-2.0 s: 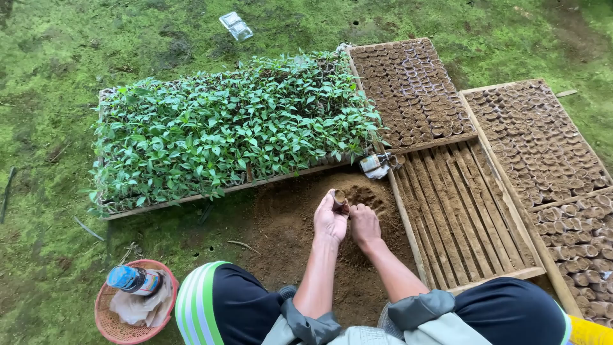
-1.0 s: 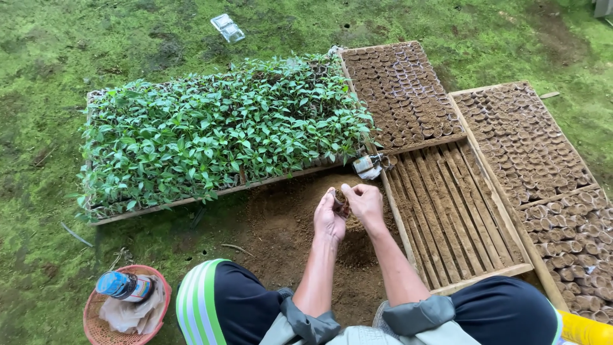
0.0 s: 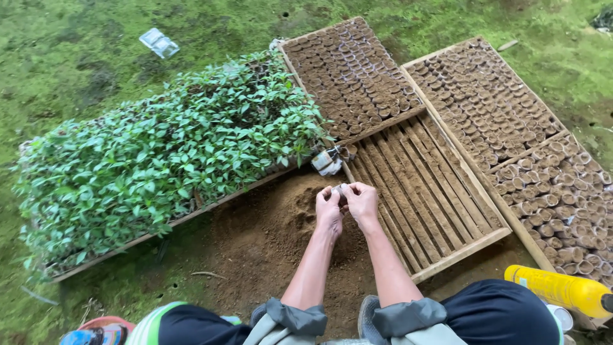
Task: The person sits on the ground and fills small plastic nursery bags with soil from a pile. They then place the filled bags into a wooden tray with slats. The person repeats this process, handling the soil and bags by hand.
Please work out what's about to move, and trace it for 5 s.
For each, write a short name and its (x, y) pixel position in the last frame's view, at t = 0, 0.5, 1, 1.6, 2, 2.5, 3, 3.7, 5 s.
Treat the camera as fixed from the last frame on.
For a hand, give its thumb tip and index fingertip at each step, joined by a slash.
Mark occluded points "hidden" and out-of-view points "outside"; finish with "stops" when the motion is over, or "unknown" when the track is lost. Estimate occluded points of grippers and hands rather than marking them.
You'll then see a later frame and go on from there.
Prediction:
small plastic nursery bag: (339, 191) (365, 164) (359, 148) stops
small plastic nursery bag: hidden hidden hidden hidden (331, 167) (323, 207) (320, 216) (312, 221) (318, 214)
left hand: (336, 189)/(329, 187) (363, 160)/(359, 162) (369, 156)/(358, 154) (344, 176)/(349, 175) (317, 195)/(320, 191) (321, 212)/(311, 198) (309, 216)/(308, 211) (301, 220)/(297, 208) (325, 228)/(316, 212)
right hand: (343, 185)/(342, 189) (366, 159)/(363, 159) (356, 141)/(357, 141) (344, 153)/(338, 151) (328, 167)/(329, 167) (326, 199)/(330, 207) (331, 203)/(330, 214) (317, 218)/(319, 216) (322, 217)/(319, 213)

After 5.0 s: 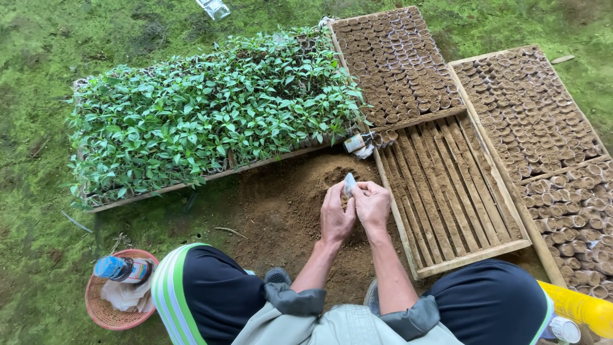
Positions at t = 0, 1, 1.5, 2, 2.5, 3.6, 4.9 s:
small plastic nursery bag: (350, 186) (341, 189) (331, 182) stops
left hand: (353, 200)/(348, 184) (340, 194)/(339, 197) (328, 186)/(328, 190) (328, 191)/(328, 194) (332, 189)/(334, 192) stops
right hand: (353, 189)/(350, 185) (344, 193)/(345, 192) (335, 205)/(344, 181) (334, 185)/(337, 188) (335, 190)/(335, 186) (337, 189)/(338, 187) (343, 193)/(333, 184)

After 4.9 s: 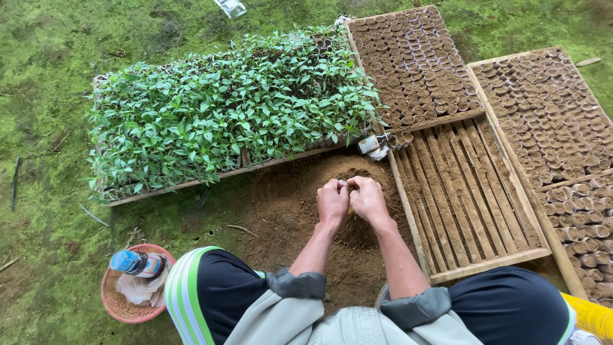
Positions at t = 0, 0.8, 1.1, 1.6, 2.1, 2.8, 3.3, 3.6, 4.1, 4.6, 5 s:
left hand: (346, 190)/(348, 190) (343, 186)/(346, 186) (337, 184)/(345, 188) (336, 182)/(340, 177) (327, 181)/(330, 176) (327, 180)/(330, 174) (330, 180)/(333, 175) (331, 181)/(334, 176) (332, 179)/(335, 175) stops
right hand: (354, 194)/(344, 184) (351, 195)/(349, 194) (350, 191)/(351, 190) (347, 192)/(345, 188) (349, 195)/(349, 181) (350, 176)/(346, 170) (348, 183)/(338, 178) (355, 187)/(342, 182) (341, 186)/(339, 182) (354, 199)/(360, 192) (360, 197)/(357, 194)

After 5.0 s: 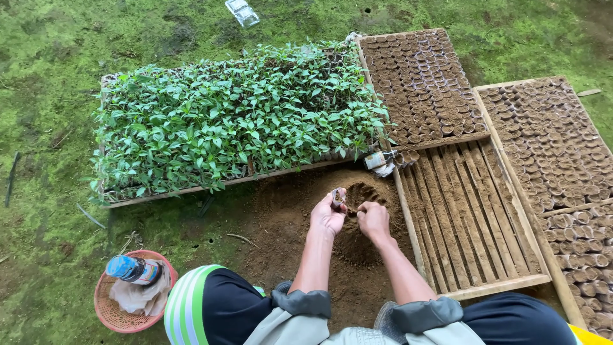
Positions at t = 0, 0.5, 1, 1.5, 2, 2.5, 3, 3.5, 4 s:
right hand: (357, 215)/(355, 212) (357, 190)/(356, 185) (353, 190)/(348, 184) (350, 203)/(344, 196) (348, 195)/(346, 192) (351, 217)/(355, 212) (358, 193)/(357, 190) (347, 189)/(342, 182) (346, 198)/(340, 195)

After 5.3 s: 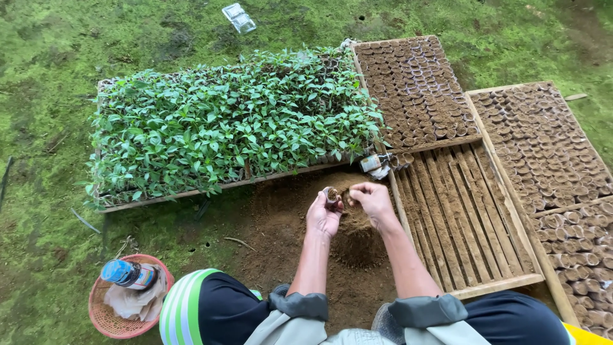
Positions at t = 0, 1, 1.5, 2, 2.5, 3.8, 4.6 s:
right hand: (352, 191)/(351, 187) (336, 192)/(338, 187) (344, 221)/(349, 212) (352, 192)/(351, 190) (337, 186)/(334, 182) (345, 196)/(348, 191) (350, 204)/(349, 199)

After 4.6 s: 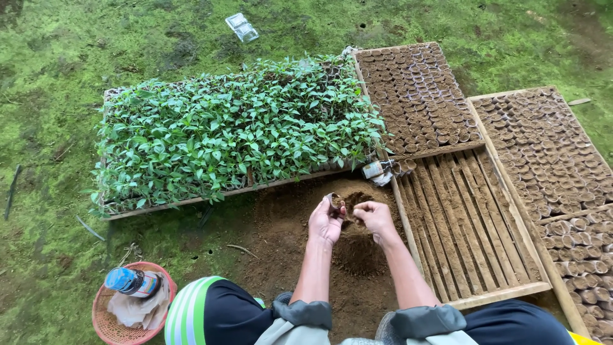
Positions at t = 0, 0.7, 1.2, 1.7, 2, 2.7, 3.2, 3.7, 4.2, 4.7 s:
right hand: (356, 211)/(356, 206) (345, 197)/(344, 190) (349, 205)/(353, 201) (355, 225)/(354, 227) (356, 220)/(356, 215) (336, 200)/(334, 194) (336, 200)/(341, 196) (345, 226)/(349, 217) (350, 206)/(350, 201) (339, 195)/(341, 192)

